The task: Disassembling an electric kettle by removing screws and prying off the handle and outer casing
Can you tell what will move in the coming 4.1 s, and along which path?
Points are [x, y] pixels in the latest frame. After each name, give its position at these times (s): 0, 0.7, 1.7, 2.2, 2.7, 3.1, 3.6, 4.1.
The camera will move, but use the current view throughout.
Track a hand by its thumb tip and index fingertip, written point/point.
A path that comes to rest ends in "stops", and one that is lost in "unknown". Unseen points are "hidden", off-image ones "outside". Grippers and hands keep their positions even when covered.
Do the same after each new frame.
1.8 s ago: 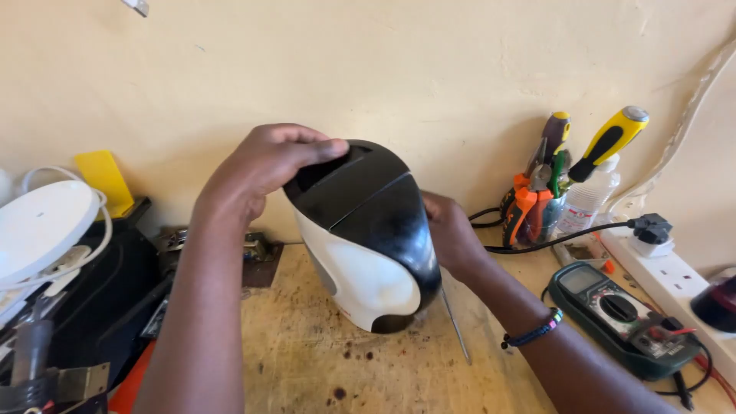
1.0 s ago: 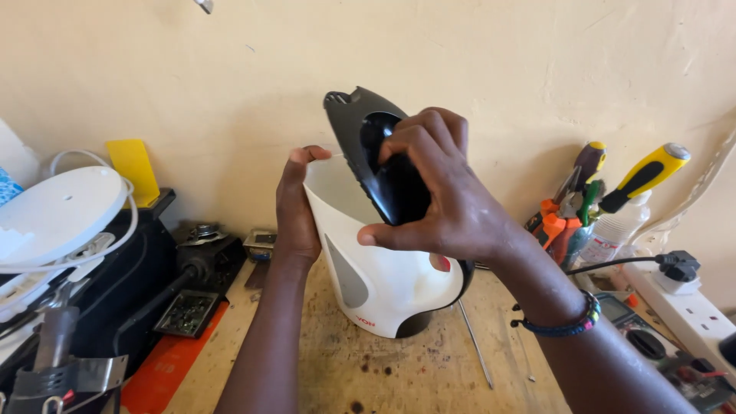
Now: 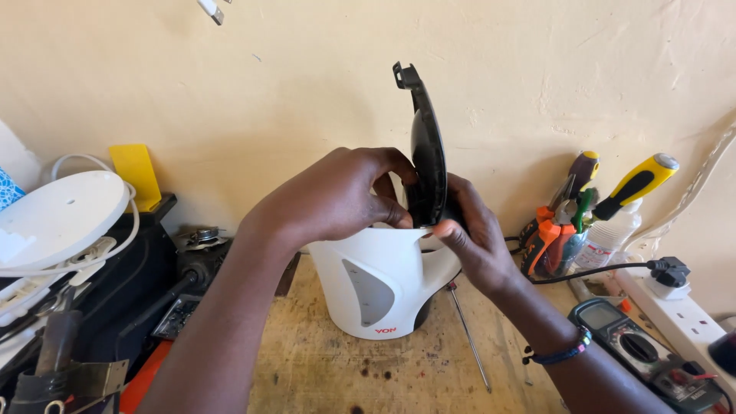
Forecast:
white electric kettle: [377, 274] [381, 275] [384, 275] [389, 277] stops
black kettle lid: [423, 147] [432, 144] [446, 137] [451, 137] [433, 154] [382, 171] [377, 176] [386, 178]
left hand: [407, 220]/[414, 187] [432, 214]/[407, 185] [441, 215]/[406, 175] [445, 223]/[422, 174] [445, 231]/[421, 172] [437, 232]/[413, 189] [418, 214]/[408, 198] [437, 216]/[418, 209]
right hand: [441, 226]/[429, 177] [451, 214]/[428, 186] [445, 219]/[443, 190] [439, 225]/[450, 195] [445, 226]/[457, 200] [444, 228]/[461, 221] [454, 270]/[462, 230] [461, 276]/[471, 240]

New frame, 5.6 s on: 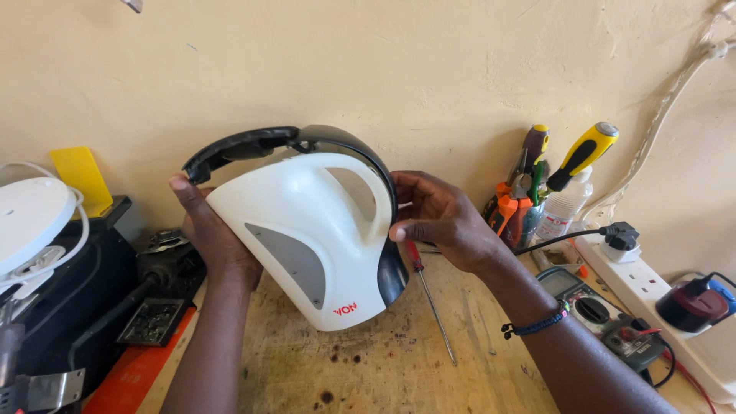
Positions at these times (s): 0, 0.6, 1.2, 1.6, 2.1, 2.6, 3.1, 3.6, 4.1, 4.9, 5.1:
white electric kettle: [311, 239] [296, 238] [284, 254] [295, 247] [292, 263] [288, 271] [298, 273] [305, 284] [292, 282] stops
black kettle lid: [238, 147] [207, 170] [183, 221] [190, 241] [187, 253] [182, 249] [176, 289] [201, 237] [172, 256] stops
red-handled screwdriver: [427, 292] [427, 292] [427, 292] [427, 292] [427, 292] [427, 292] [427, 292] [427, 292] [419, 277] [569, 73] [547, 84]
left hand: [170, 179]/[220, 204] [168, 231]/[213, 231] [202, 274]/[203, 267] [220, 298]/[213, 290] [217, 310]/[180, 335] [209, 260]/[149, 316] [341, 187]/[304, 229] [351, 205]/[338, 235] [324, 201]/[314, 236] stops
right hand: [387, 239]/[382, 178] [378, 226]/[367, 190] [371, 264]/[350, 217] [382, 226]/[366, 208] [421, 196]/[415, 190] [414, 215]/[416, 225] [453, 223]/[444, 228] [421, 218]/[425, 226] [402, 265]/[417, 261] [556, 69]/outside [531, 93]/[574, 9]

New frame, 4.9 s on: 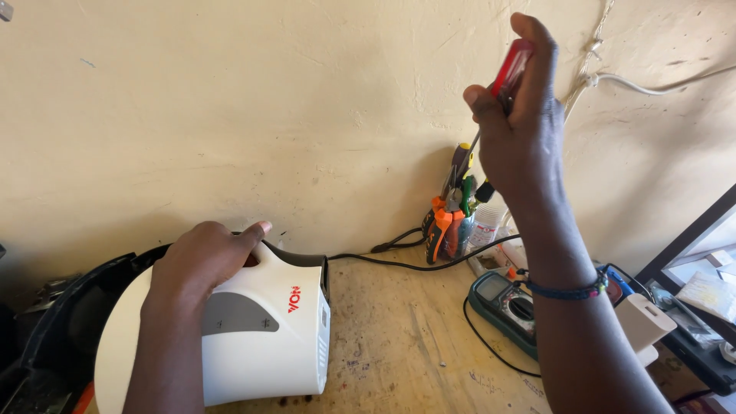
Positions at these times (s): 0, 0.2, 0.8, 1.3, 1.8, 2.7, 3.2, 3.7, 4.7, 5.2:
white electric kettle: [230, 325] [231, 324] [229, 326] [211, 330] [206, 323] [207, 320] [204, 319] [203, 316] [209, 321] [207, 324]
black kettle lid: [63, 313] [66, 312] [68, 312] [35, 349] [32, 343] [33, 347] [30, 350] [30, 348] [46, 346] [42, 344]
red-handled screwdriver: [492, 103] [473, 111] [463, 128] [466, 165] stops
thin metal pry tool: hidden hidden hidden hidden [307, 291] [307, 289] [310, 286] [311, 287] [349, 299] [320, 283]
left hand: [263, 225]/[253, 276] [265, 225]/[254, 275] [270, 228]/[249, 267] [247, 240]/[240, 273] [229, 234]/[224, 262] [232, 234]/[223, 262] [231, 232]/[223, 263] [220, 232]/[220, 262] [238, 234]/[227, 264] [238, 233]/[228, 266]
right hand: [480, 98]/[512, 27] [459, 117]/[488, 45] [447, 130]/[455, 112] [354, 272]/[337, 266] [323, 293]/[315, 297] [315, 292]/[313, 283] [309, 287]/[315, 279] [298, 279]/[311, 274] [321, 282]/[314, 275] [325, 286]/[319, 283]

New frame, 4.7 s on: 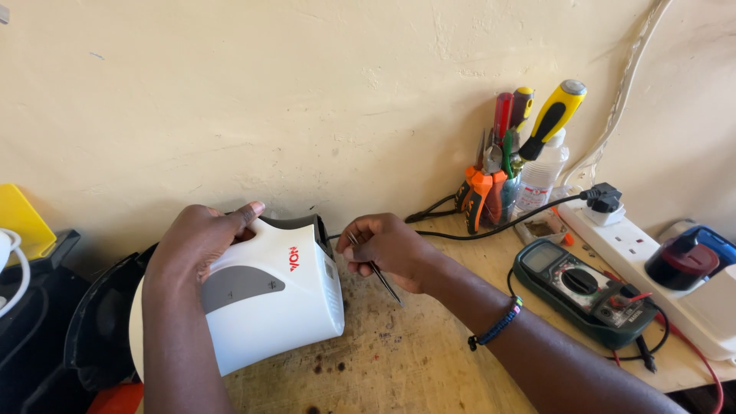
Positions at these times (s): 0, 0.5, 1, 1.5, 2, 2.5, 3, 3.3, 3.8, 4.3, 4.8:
thin metal pry tool: [377, 271] [351, 255] [355, 253] [340, 262] [334, 267] [333, 257] [334, 258] [369, 279] [349, 267] [339, 269] [342, 275]
right hand: [347, 256]/[341, 248] [355, 259]/[350, 256] [348, 256]/[340, 252] [346, 261]/[340, 259] [342, 261]/[335, 261] [350, 259]/[337, 262] [344, 260]/[336, 257] [349, 272]/[345, 267] [351, 264]/[346, 267] [355, 264]/[352, 271] [361, 264]/[348, 270]

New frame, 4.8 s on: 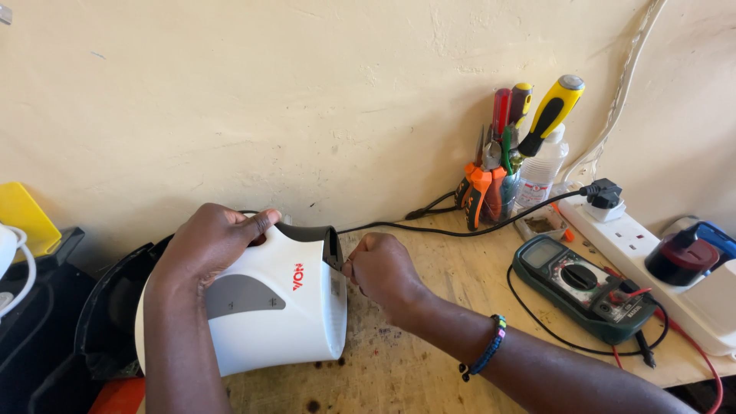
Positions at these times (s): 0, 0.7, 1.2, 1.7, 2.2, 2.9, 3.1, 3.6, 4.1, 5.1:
white electric kettle: [247, 302] [246, 298] [246, 304] [251, 307] [248, 304] [255, 306] [261, 305] [279, 269] [269, 262] [260, 237]
black kettle lid: [106, 313] [103, 312] [100, 322] [106, 319] [103, 319] [113, 317] [113, 318] [145, 267] [139, 267] [117, 208]
thin metal pry tool: [342, 271] [351, 266] [352, 261] [353, 264] [355, 252] [347, 262] [362, 257] [402, 245] hidden hidden
left hand: [268, 216]/[261, 246] [270, 212]/[262, 242] [290, 234]/[271, 256] [287, 242]/[270, 266] [290, 239]/[275, 261] [289, 241]/[277, 263] [295, 240]/[283, 258] [296, 228]/[300, 236] [279, 252]/[272, 203] [280, 210]/[285, 177]
right hand: [361, 260]/[347, 266] [345, 259]/[343, 253] [342, 256]/[344, 251] [359, 265]/[350, 266] [346, 276]/[340, 258] [346, 276]/[344, 263] [353, 273]/[347, 261] [371, 279]/[349, 229] [362, 259]/[338, 221] [381, 237]/[354, 225]

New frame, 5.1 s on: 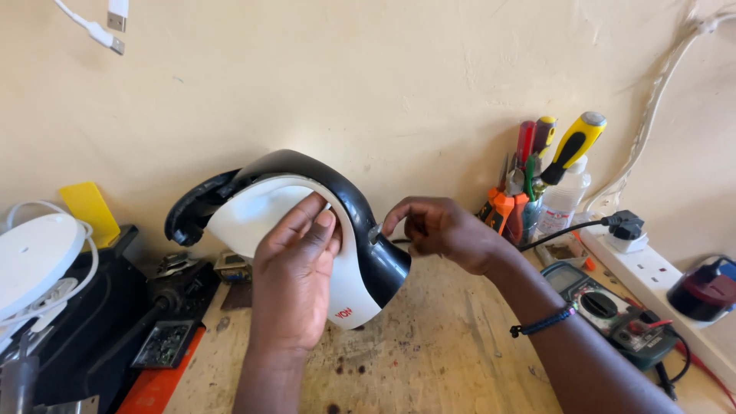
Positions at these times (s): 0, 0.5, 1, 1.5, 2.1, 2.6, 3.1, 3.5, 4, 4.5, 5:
white electric kettle: [308, 239] [338, 238] [340, 235] [313, 241] [308, 246] [308, 246] [309, 248] [323, 249] [310, 255] [300, 249] [302, 250]
black kettle lid: [198, 205] [264, 172] [269, 168] [262, 163] [277, 176] [274, 175] [273, 175] [266, 175] [267, 178] [245, 161] [193, 152]
thin metal pry tool: hidden [421, 209] [432, 197] [417, 236] [407, 224] [407, 223] [409, 231] [407, 228] [382, 181] hidden hidden
left hand: [330, 216]/[332, 189] [382, 213]/[354, 178] [390, 161]/[406, 161] [394, 191]/[391, 179] [394, 224]/[384, 201] [391, 227]/[381, 203] [389, 218]/[378, 201] [268, 196]/[260, 206] [272, 209]/[262, 159] [210, 172]/[195, 154] [176, 182]/[165, 169]
right hand: [411, 250]/[388, 236] [393, 205]/[397, 184] [395, 207]/[414, 189] [385, 237]/[396, 209] [378, 248]/[389, 221] [375, 249]/[389, 222] [378, 247]/[389, 219] [378, 246]/[389, 220] [352, 219]/[327, 167] [382, 246]/[364, 176] [391, 249]/[372, 180]

